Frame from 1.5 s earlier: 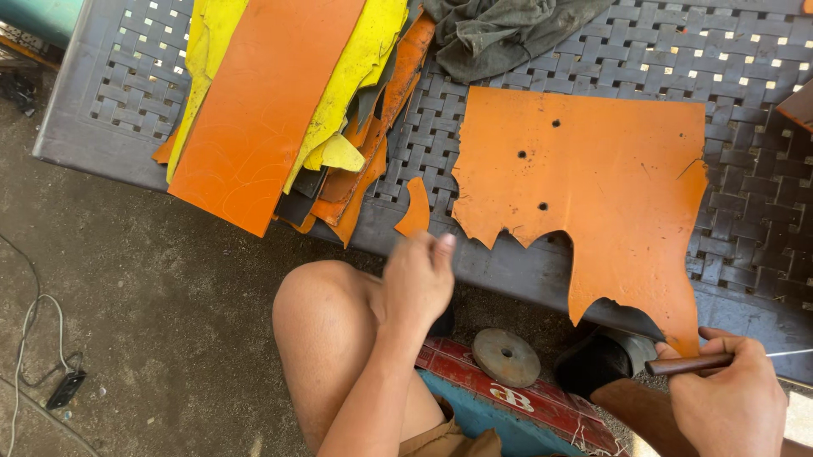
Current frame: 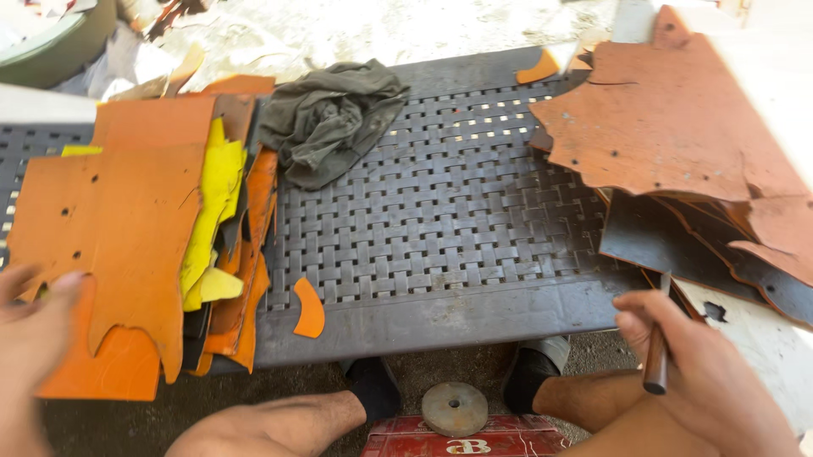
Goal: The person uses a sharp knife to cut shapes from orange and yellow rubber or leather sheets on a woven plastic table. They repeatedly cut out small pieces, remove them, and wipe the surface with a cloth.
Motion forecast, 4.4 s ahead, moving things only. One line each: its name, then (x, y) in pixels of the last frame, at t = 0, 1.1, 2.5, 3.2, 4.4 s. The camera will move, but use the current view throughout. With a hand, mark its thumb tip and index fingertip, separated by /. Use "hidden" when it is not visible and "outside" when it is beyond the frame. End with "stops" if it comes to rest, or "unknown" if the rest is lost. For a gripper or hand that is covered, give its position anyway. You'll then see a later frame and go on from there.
large jagged orange sheet: (667, 124) (528, 190) (460, 248) (468, 244) (468, 244)
dark grey-green cloth: (330, 117) (330, 117) (330, 117) (325, 116) (433, 232)
thin knife with brown handle: (659, 340) hidden (704, 365) (583, 333) (528, 311)
left hand: (112, 278)/(78, 277) (326, 243)/(366, 231) (380, 341)/(357, 341) (314, 111)/(284, 100) (466, 291)/(466, 257)
right hand: (615, 327)/(618, 311) outside (657, 316)/(656, 311) (533, 348)/(577, 293) (502, 306)/(523, 293)

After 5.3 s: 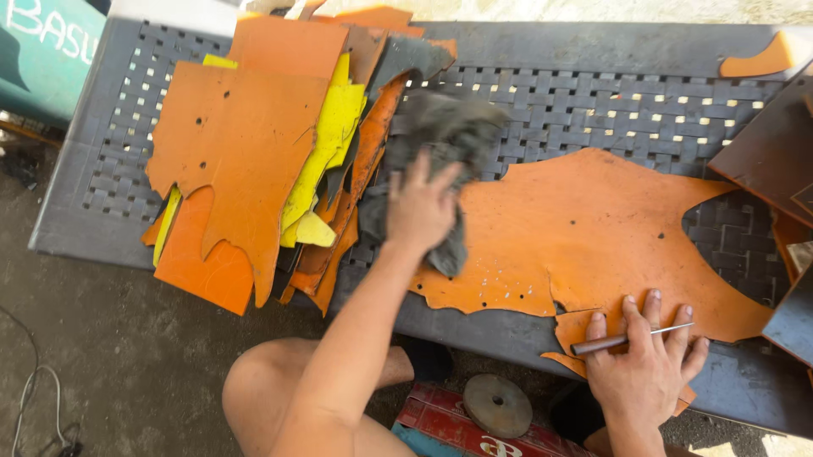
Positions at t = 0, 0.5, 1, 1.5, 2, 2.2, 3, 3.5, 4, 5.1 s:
dark grey-green cloth: (434, 165) (487, 233) (512, 242) (504, 169) (566, 133) (581, 238) (580, 310) (609, 300) (580, 317) (627, 294)
thin knife with brown handle: (625, 338) (625, 331) (620, 334) (617, 330) (615, 329) (615, 327) (669, 361) (641, 346) (493, 213) (500, 219)
left hand: (458, 195)/(465, 168) (484, 273)/(502, 255) (555, 304)/(581, 269) (522, 240)/(549, 214) (557, 198)/(591, 176) (560, 284)/(600, 270) (557, 347)/(594, 340) (592, 334)/(597, 320) (499, 225)/(492, 199) (501, 230)/(493, 206)
right hand: (600, 319)/(629, 308) (599, 317)/(627, 309) (596, 315)/(625, 304) (592, 314)/(622, 296) (598, 308)/(624, 293) (597, 308)/(624, 292) (653, 331)/(674, 317) (618, 336)/(659, 280) (550, 295)/(578, 259) (621, 298)/(655, 274)

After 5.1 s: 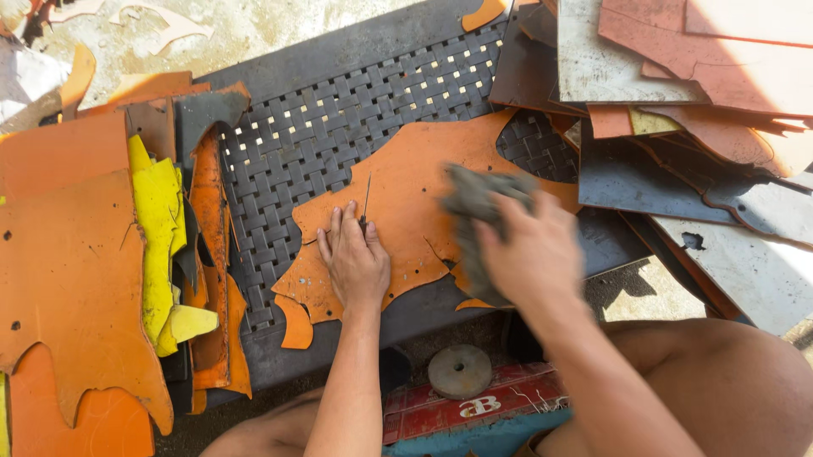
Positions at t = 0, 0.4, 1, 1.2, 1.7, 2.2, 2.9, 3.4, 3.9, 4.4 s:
large jagged orange sheet: (426, 209) (426, 209) (397, 226) (382, 222) stops
dark grey-green cloth: (489, 226) (524, 180) (469, 219) (424, 189) (497, 184) (395, 179) (379, 204) (413, 227) (508, 245) (591, 270)
thin knife with brown handle: (365, 216) (370, 225) (338, 214) (337, 213) (338, 214) (339, 211) (318, 219) (322, 216) (320, 211) (320, 206)
left hand: (370, 226)/(353, 208) (374, 226)/(356, 208) (341, 221)/(323, 202) (341, 221)/(324, 201) (339, 222)/(325, 204) (340, 220)/(326, 204) (327, 224)/(295, 206) (328, 218)/(318, 220) stops
right hand: (486, 232)/(500, 199) (505, 203)/(521, 166) (469, 223)/(482, 184) (426, 191)/(426, 156) (472, 181)/(474, 144) (406, 180)/(401, 144) (376, 206)/(370, 177) (413, 240)/(397, 203) (506, 281)/(510, 240) (570, 268)/(587, 226)

